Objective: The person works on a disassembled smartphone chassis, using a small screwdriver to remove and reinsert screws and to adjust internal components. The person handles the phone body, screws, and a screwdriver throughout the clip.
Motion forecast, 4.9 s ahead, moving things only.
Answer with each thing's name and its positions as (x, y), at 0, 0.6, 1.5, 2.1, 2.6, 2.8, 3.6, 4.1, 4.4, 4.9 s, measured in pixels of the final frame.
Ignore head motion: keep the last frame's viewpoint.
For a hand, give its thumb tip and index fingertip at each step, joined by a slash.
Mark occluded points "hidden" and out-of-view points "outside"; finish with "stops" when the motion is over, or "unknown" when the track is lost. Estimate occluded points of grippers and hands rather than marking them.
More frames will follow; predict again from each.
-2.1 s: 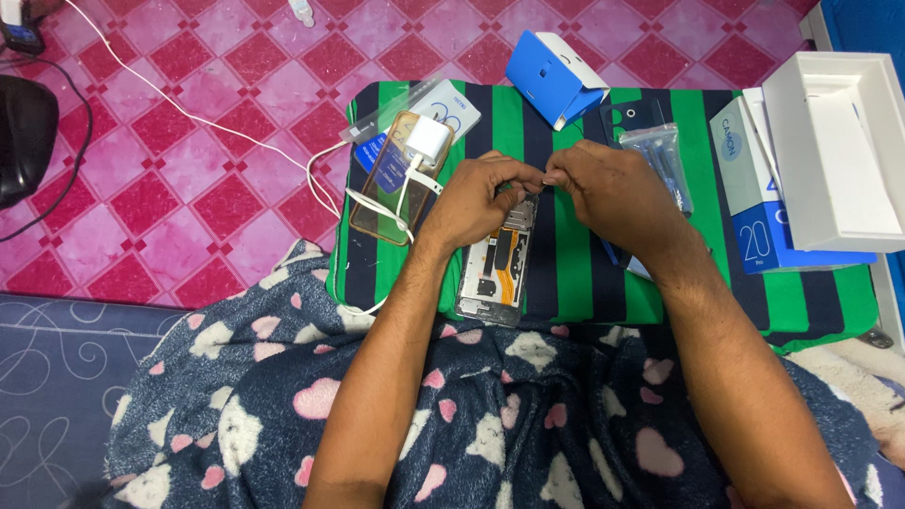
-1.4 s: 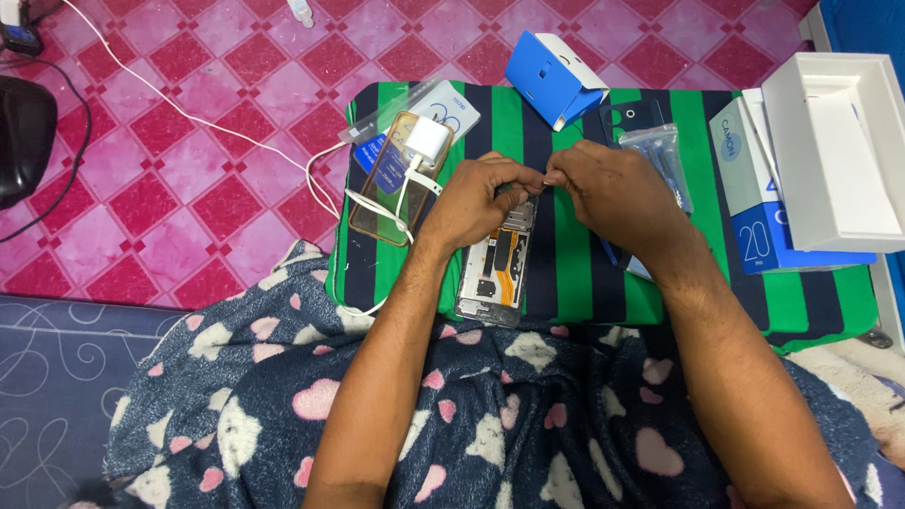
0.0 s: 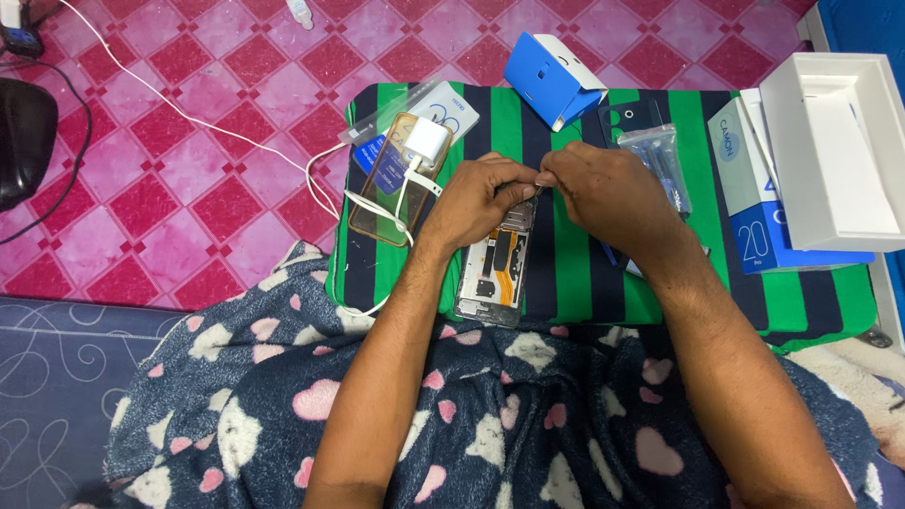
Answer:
disassembled smartphone chassis: (496, 257) (495, 258) (496, 259) (497, 260) (495, 262) (494, 260) (496, 262) (495, 262) (498, 257) (494, 225)
left hand: (534, 191)/(548, 177) (536, 196)/(542, 179) (525, 188)/(539, 178) (524, 195)/(531, 187) (539, 196)/(538, 185) (535, 192)/(540, 186) (536, 197)/(541, 180) (522, 206)/(538, 173) (535, 250)/(478, 189) (526, 242)/(472, 198)
right hand: (548, 177)/(549, 169) (524, 178)/(570, 182) (547, 178)/(547, 169) (534, 175)/(572, 191) (526, 174)/(573, 189) (546, 178)/(538, 163) (522, 183)/(568, 196) (570, 159)/(598, 167) (577, 170)/(595, 175) (570, 207)/(562, 214)

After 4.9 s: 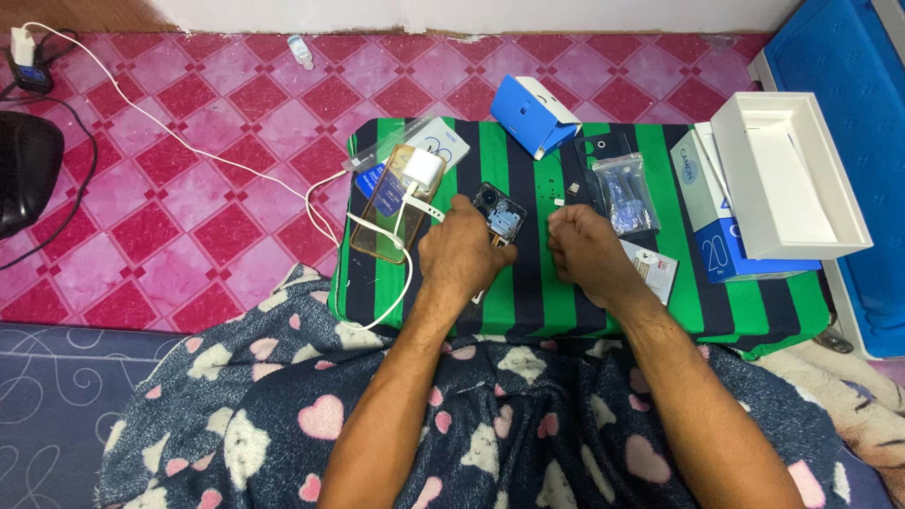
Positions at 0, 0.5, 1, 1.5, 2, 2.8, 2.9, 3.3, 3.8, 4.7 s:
disassembled smartphone chassis: (485, 240) (484, 232) (515, 210) (518, 215) (516, 217) (513, 220) (511, 222) (490, 250) (490, 259) (489, 258)
small black screwdriver: hidden hidden hidden hidden hidden (566, 215) (567, 215) (574, 210) (549, 209) (545, 202)
left hand: (515, 256)/(463, 215) (486, 222)/(493, 197) (513, 199)/(511, 168) (517, 204)/(515, 171) (513, 205)/(511, 175) (512, 210)/(508, 188) (513, 212)/(509, 188) (493, 230)/(478, 210) (487, 233)/(467, 207) (491, 225)/(489, 213)
right hand: (554, 223)/(547, 230) (546, 226)/(545, 219) (536, 236)/(542, 239) (527, 240)/(531, 239) (531, 242)/(537, 245) (543, 218)/(559, 213) (542, 216)/(557, 211) (553, 208)/(559, 207) (533, 213)/(535, 210) (527, 206)/(528, 198)

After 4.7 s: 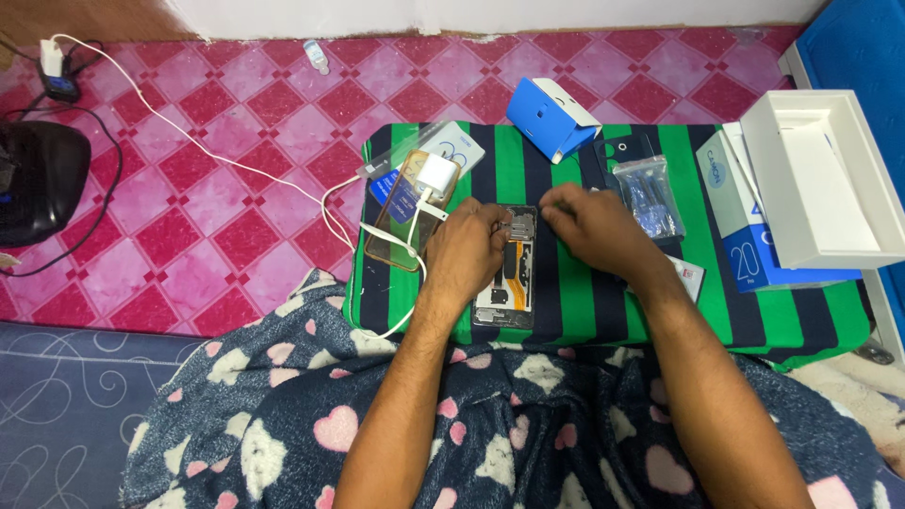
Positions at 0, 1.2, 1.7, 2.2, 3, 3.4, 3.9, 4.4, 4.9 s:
small black screwdriver: (563, 208) (564, 206) (564, 206) (565, 205) (564, 204) (545, 205) hidden hidden hidden
left hand: (507, 232)/(504, 219) (518, 242)/(524, 215) (519, 241)/(525, 214) (520, 241)/(526, 215) (519, 242)/(525, 216) (522, 241)/(525, 216) (518, 242)/(521, 216) (541, 220)/(532, 208) (536, 214)/(534, 208)
right hand: (544, 212)/(545, 204) (550, 208)/(554, 198) (547, 209)/(552, 200) (552, 207)/(554, 199) (549, 206)/(552, 196) (536, 204)/(540, 196) (511, 207)/(553, 204) (517, 201)/(556, 217) (544, 208)/(554, 206)

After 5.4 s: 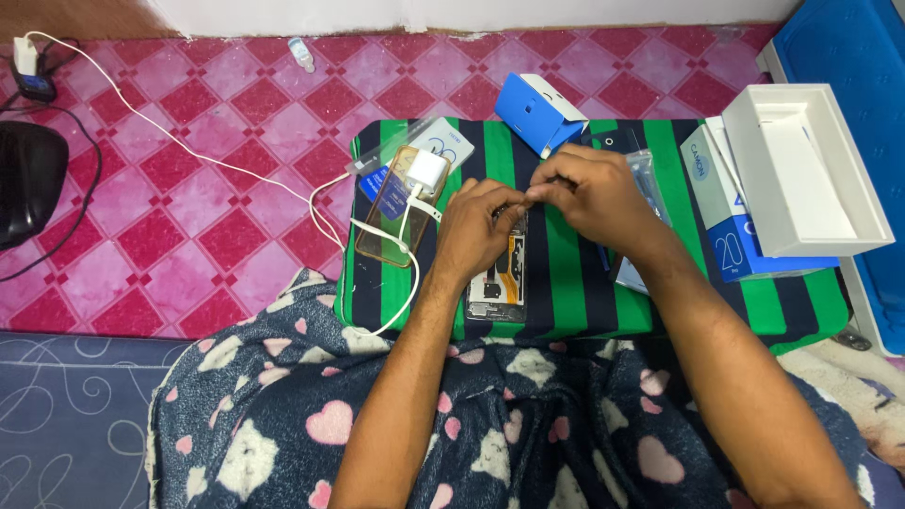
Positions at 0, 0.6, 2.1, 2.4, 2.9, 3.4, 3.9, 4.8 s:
small black screwdriver: (552, 184) (548, 189) hidden hidden (513, 186) (491, 179) stops
left hand: (525, 209)/(525, 202) (529, 212)/(527, 203) (524, 211)/(526, 203) (525, 212)/(524, 205) (523, 197)/(520, 190) (503, 188)/(498, 175) stops
right hand: (533, 193)/(540, 183) (540, 194)/(531, 184) (529, 190)/(544, 193) (525, 189)/(549, 199) (567, 180)/(569, 178) (558, 216)/(563, 212) (552, 208)/(562, 205) (534, 203)/(539, 204)

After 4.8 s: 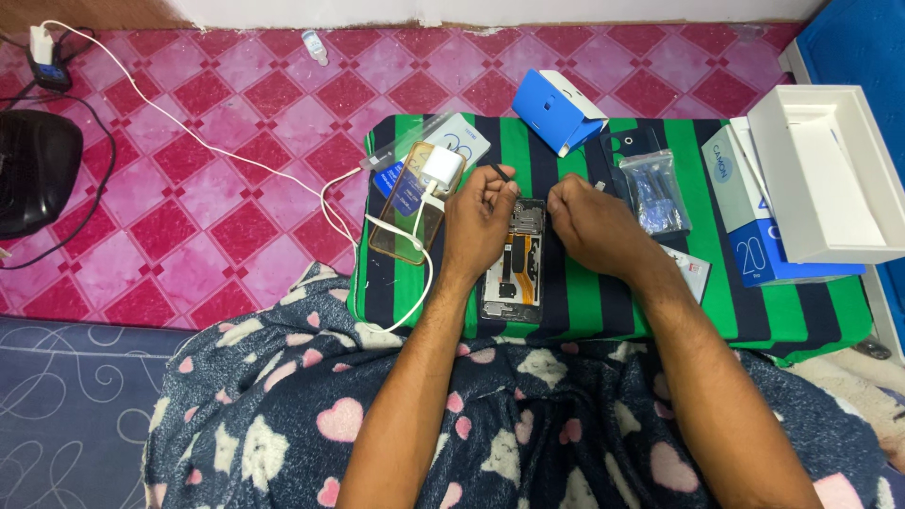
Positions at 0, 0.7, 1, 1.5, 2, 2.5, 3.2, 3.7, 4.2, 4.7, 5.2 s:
small black screwdriver: (505, 177) (509, 178) (516, 184) (506, 188) (507, 190) (508, 191) (507, 189) (507, 190) (508, 192) (507, 191) (483, 190)
left hand: (514, 186)/(509, 175) (518, 189)/(515, 177) (526, 194)/(520, 184) (521, 195)/(517, 185) (522, 195)/(521, 188) (524, 195)/(522, 190) (522, 194)/(520, 187) (522, 195)/(520, 189) (523, 197)/(521, 191) (523, 196)/(519, 189) (502, 192)/(508, 192)
right hand: (550, 202)/(555, 203) (548, 225)/(554, 221) (550, 200)/(547, 201) (557, 188)/(544, 205) (559, 190)/(546, 196) (559, 192)/(544, 196) (556, 194)/(543, 198) (556, 191)/(544, 198) (554, 193)/(542, 197) (549, 195)/(542, 199) (569, 187)/(555, 196)

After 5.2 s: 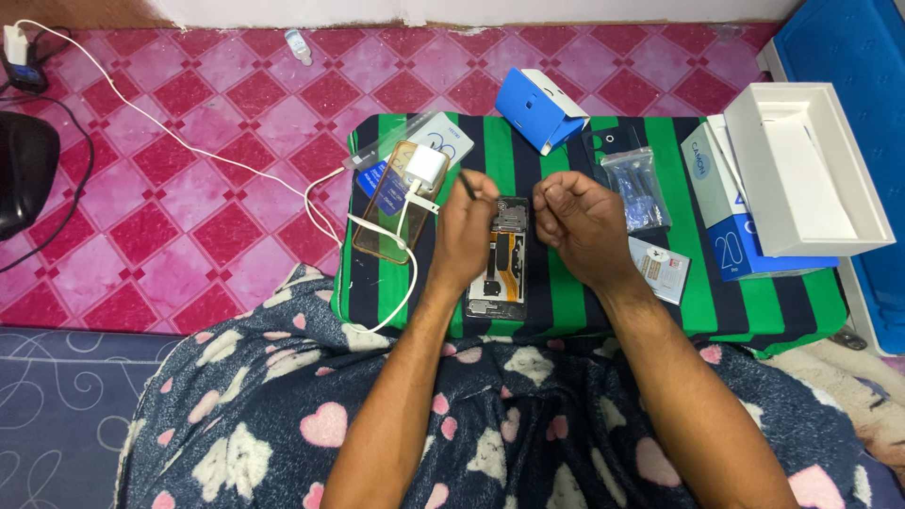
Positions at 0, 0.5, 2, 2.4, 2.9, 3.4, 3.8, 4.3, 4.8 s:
small black screwdriver: (470, 189) (514, 223) (510, 214) (506, 210) (510, 213) (504, 210) (493, 202) (531, 225) (596, 196)
left hand: (489, 191)/(495, 191) (544, 206)/(537, 192) (544, 214)/(541, 207) (542, 217)/(541, 220) (544, 220)/(542, 219) (535, 217)/(548, 221) (526, 207)/(532, 212) (549, 239)/(543, 234) (541, 225)/(546, 231)
right hand: (555, 186)/(541, 195) (562, 193)/(542, 198) (555, 215)/(558, 202) (553, 222)/(560, 215) (554, 217)/(562, 218) (589, 206)/(582, 220) (620, 165)/(615, 136) (538, 234)/(534, 218) (587, 201)/(591, 187)

